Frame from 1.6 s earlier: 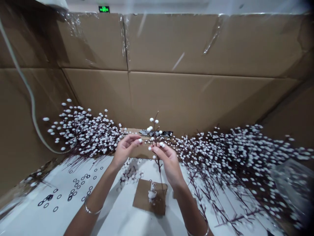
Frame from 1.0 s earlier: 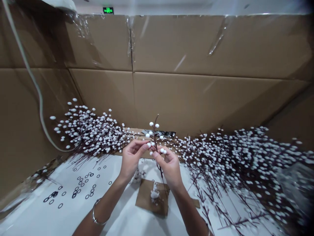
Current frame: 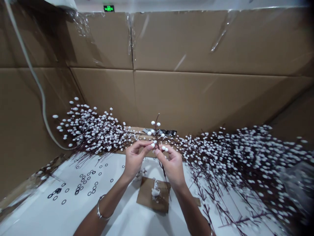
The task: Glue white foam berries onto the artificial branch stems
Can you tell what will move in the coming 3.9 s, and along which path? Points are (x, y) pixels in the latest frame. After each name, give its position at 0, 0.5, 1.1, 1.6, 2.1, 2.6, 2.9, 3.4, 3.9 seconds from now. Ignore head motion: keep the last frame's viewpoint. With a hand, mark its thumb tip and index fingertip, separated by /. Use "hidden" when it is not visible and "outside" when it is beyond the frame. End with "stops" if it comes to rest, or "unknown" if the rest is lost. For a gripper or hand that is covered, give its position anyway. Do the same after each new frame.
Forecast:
brown branch with white berries: (158, 144) (159, 143) (164, 141) (174, 147) (180, 149) (168, 153) (161, 158) (160, 160) (160, 161)
left hand: (152, 146)/(152, 144) (152, 144)/(152, 137) (163, 162)/(162, 168) (156, 157)/(154, 164) (144, 160)/(145, 159) (147, 143)/(151, 141) (149, 146)/(146, 139) (150, 146)/(149, 140) (152, 147)/(150, 143)
right hand: (157, 149)/(155, 148) (157, 147)/(156, 146) (168, 143)/(167, 135) (180, 138)/(181, 136) (183, 137)/(183, 137) (168, 142)/(168, 141) (159, 149)/(158, 147) (158, 151)/(160, 154) (158, 151)/(160, 155)

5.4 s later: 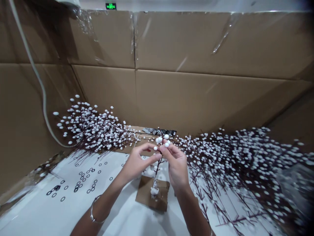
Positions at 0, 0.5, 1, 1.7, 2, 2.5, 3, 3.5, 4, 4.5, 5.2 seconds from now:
brown branch with white berries: (159, 159) (162, 161) (173, 168) (175, 176) (168, 179) (161, 179) (161, 180) (162, 180) (163, 180) (162, 179) (159, 176)
white foam berry: hidden hidden hidden hidden (151, 144) (153, 146) (154, 147) (154, 150) (155, 150) (155, 151) (160, 148)
left hand: (160, 153)/(159, 151) (164, 164)/(162, 164) (141, 154)/(140, 156) (150, 146)/(149, 143) (151, 145)/(152, 141) (151, 147)/(150, 144) (153, 149)/(150, 146) (153, 152)/(150, 149) (154, 152)/(151, 149) (154, 153)/(152, 151) (149, 155)/(148, 129)
right hand: (161, 147)/(161, 148) (170, 147)/(167, 147) (180, 146)/(177, 146) (175, 148)/(174, 152) (161, 153)/(160, 159) (159, 155)/(157, 161) (159, 156)/(157, 162) (158, 158)/(157, 163) (159, 157)/(158, 163) (159, 158)/(156, 161) (162, 153)/(157, 156)

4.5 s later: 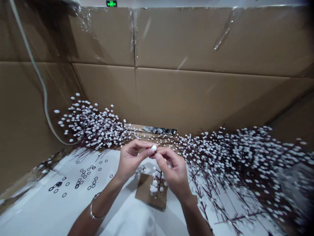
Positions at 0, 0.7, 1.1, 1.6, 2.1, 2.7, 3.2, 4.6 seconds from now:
brown branch with white berries: (160, 176) (158, 173) (165, 156) hidden hidden hidden hidden hidden
white foam berry: (154, 148) (159, 145) (187, 136) hidden hidden hidden hidden hidden
left hand: (153, 151)/(150, 148) (147, 152)/(146, 127) (162, 164)/(165, 165) (128, 143)/(127, 143) (127, 140)/(125, 137) (121, 134)/(115, 147) (115, 139)/(112, 127) (148, 164)/(152, 161)
right hand: (158, 155)/(154, 158) (161, 151)/(156, 153) (184, 141)/(179, 138) (192, 139)/(193, 136) (190, 141)/(192, 135) (195, 138)/(193, 138) (182, 146)/(183, 149) (152, 164)/(150, 151)

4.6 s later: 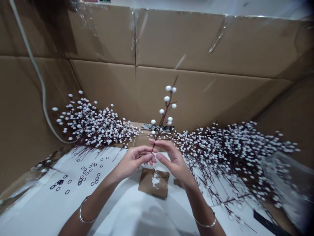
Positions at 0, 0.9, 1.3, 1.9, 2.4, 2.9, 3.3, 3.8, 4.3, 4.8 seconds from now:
brown branch with white berries: (164, 115) (146, 150) (147, 151) (147, 151) (147, 152) (138, 119) (140, 101) (141, 102) (143, 102) (145, 101)
glue-tipped cardboard strip: (161, 174) (162, 175) (161, 175) (160, 175) (160, 173) (163, 134) (159, 127) (156, 127) (156, 126) (161, 125)
left hand: (153, 155)/(157, 153) (144, 176)/(144, 175) (144, 176)/(145, 175) (144, 176)/(145, 175) (144, 177)/(144, 175) (142, 144)/(144, 142) (141, 139)/(144, 137) stops
right hand: (158, 155)/(156, 143) (167, 173)/(168, 172) (166, 173)/(167, 172) (165, 172)/(165, 170) (166, 171)/(166, 168) (171, 139)/(172, 137) (168, 136)/(172, 132) (165, 135)/(169, 131) (164, 135)/(169, 131) (168, 134)/(174, 131)

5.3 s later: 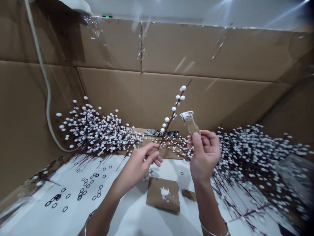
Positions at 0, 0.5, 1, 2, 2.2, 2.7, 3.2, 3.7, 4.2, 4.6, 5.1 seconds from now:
brown branch with white berries: (173, 116) (175, 117) (176, 118) (180, 124) (180, 125) (180, 136) (182, 136) (183, 136) (182, 136) (176, 131) (179, 132)
glue-tipped cardboard strip: (190, 123) (191, 124) (205, 121) (211, 121) (213, 121) (228, 121) (226, 122) (227, 121) (226, 122) (189, 137) (162, 184)
left hand: (159, 152)/(163, 152) (161, 154)/(164, 153) (159, 152)/(164, 151) (159, 155)/(164, 153) (159, 155)/(164, 153) (155, 157)/(160, 158) (155, 158)/(161, 159) (156, 158)/(161, 159) (154, 158)/(160, 159) (150, 155)/(155, 154) (151, 157)/(157, 155)
right hand: (196, 134)/(200, 134) (196, 134)/(200, 134) (207, 132)/(213, 133) (212, 131)/(219, 131) (215, 131)/(222, 132) (230, 131)/(237, 132) (229, 130)/(236, 132) (229, 131)/(238, 132) (229, 130)/(236, 131) (197, 139)/(197, 137) (169, 176)/(166, 176)

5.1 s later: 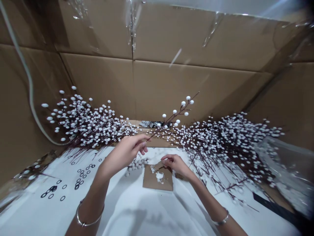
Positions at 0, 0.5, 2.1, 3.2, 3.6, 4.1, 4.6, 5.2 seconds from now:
brown branch with white berries: (172, 118) (173, 117) (173, 95) (152, 108) (152, 109) (155, 108) stops
left hand: (146, 142)/(151, 141) (147, 141)/(153, 140) (138, 145)/(135, 147) (146, 125)/(147, 126) (147, 126)/(147, 127) (149, 127)/(148, 128) (150, 128)/(148, 129) (151, 128)/(149, 130)
right hand: (163, 161)/(161, 162) (166, 151)/(162, 150) (165, 128)/(161, 128) (155, 134)/(155, 139) stops

